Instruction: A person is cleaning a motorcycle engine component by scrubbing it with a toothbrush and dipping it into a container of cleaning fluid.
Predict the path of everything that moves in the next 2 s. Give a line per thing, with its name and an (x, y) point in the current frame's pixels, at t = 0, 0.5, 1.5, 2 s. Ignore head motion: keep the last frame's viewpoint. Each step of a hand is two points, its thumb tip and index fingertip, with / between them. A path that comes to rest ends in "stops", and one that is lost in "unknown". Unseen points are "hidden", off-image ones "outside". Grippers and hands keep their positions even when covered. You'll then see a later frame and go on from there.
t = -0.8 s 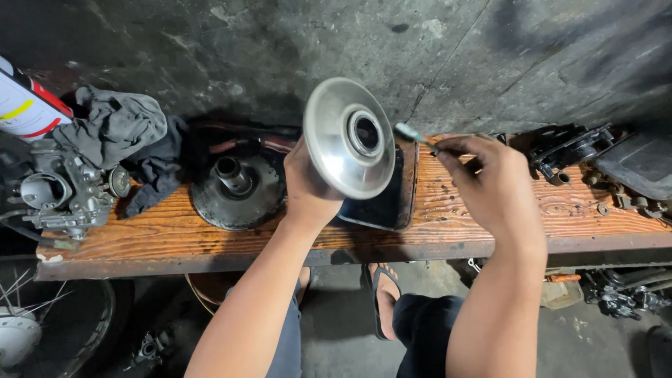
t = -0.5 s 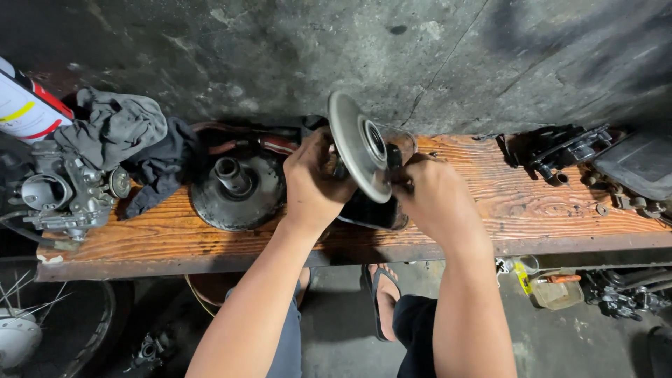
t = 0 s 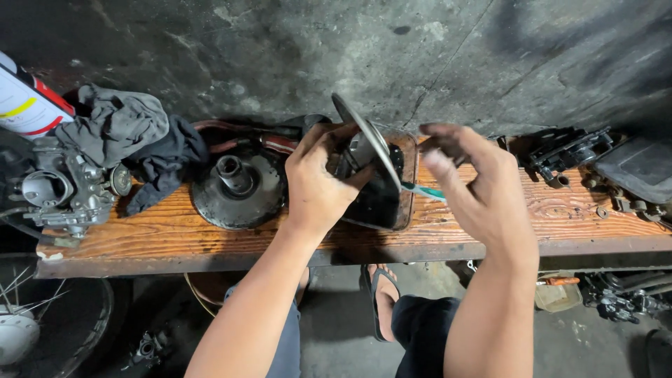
silver metal pulley disc with hub: (366, 144) (372, 135) (384, 127) (373, 125)
left hand: (378, 154)/(359, 127) (385, 155)/(355, 111) (326, 130)/(336, 161) (321, 133)/(330, 142)
right hand: (425, 156)/(422, 133) (416, 152)/(414, 150) (424, 132)/(423, 129) (419, 120)/(417, 117)

